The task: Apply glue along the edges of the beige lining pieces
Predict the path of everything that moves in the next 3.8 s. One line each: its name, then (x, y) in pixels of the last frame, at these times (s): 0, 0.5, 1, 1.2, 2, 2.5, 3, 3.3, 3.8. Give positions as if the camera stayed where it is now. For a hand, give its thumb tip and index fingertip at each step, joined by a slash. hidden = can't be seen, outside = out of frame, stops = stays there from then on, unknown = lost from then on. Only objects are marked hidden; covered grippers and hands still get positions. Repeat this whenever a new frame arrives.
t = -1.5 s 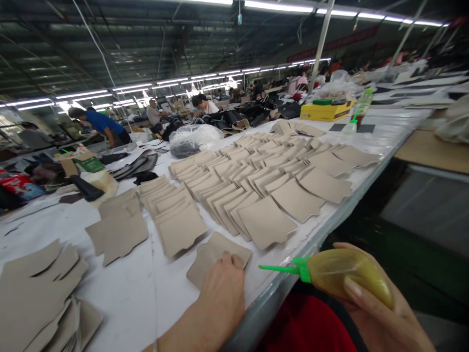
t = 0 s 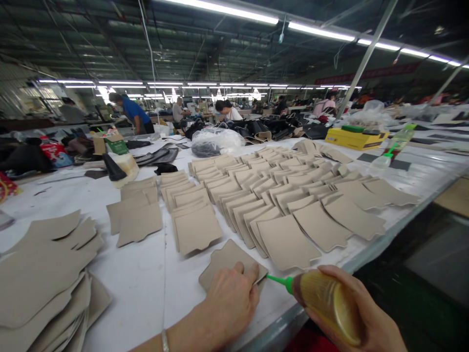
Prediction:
glue bottle with green nozzle: (325, 302) (326, 302) (327, 306) (326, 317) (322, 328) (318, 346) (327, 336) (323, 342) (330, 323)
right hand: (314, 304)/(323, 273) (317, 302)/(323, 272) (319, 312)/(324, 279) (319, 323)/(321, 286) (315, 330)/(320, 294) outside/(315, 305) (315, 343)/(320, 304) outside/(316, 307) (324, 319)/(330, 287)

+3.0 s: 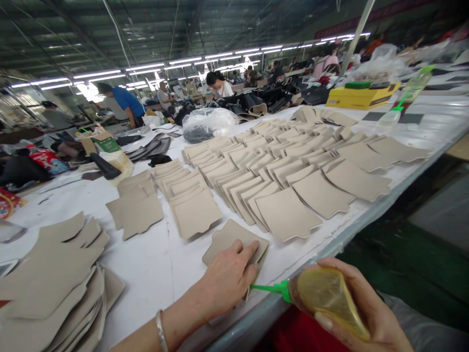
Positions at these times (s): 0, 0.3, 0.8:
glue bottle with green nozzle: (326, 296) (322, 302) (330, 285)
right hand: (315, 304)/(319, 268) (312, 312)/(315, 271) (323, 282)/(329, 252)

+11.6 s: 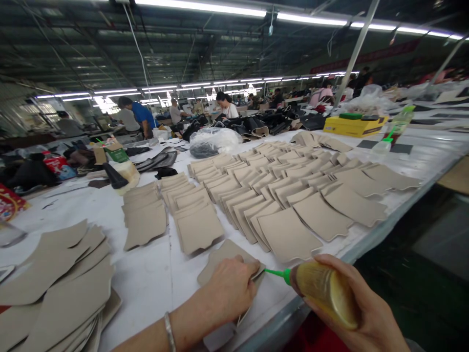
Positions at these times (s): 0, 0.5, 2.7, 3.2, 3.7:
glue bottle with green nozzle: (322, 288) (325, 291) hidden (318, 328) (318, 326)
left hand: (248, 282)/(260, 276) (248, 282)/(260, 277) (249, 283)/(258, 265) stops

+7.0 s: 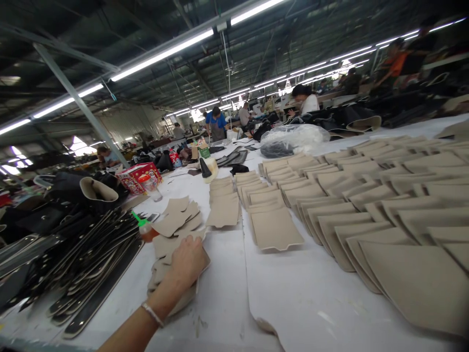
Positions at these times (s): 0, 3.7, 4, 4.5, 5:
beige lining piece: (187, 269) (312, 288) (310, 287) (306, 284) (307, 285)
left hand: (195, 248)/(199, 249) (332, 301)/(348, 297) (336, 307)/(351, 299) (330, 300)/(347, 298) (332, 302)/(346, 298)

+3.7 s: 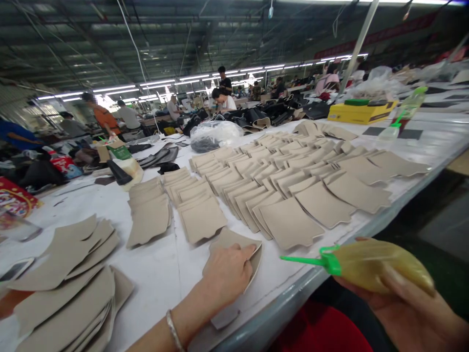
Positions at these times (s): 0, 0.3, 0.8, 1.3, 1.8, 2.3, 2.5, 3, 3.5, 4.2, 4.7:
glue bottle with green nozzle: (375, 267) (324, 266) (315, 262) (309, 263) (312, 260) (312, 257) (311, 274) (311, 274) (307, 289) (314, 256) (315, 259)
right hand: (381, 262)/(367, 242) (313, 275)/(326, 242) (305, 268)/(312, 241) (301, 268)/(306, 240) (303, 262)/(311, 236) (303, 264)/(311, 238) (303, 273)/(306, 245) (303, 284)/(309, 253) (303, 297)/(305, 261) (305, 261)/(315, 235) (306, 264)/(316, 239)

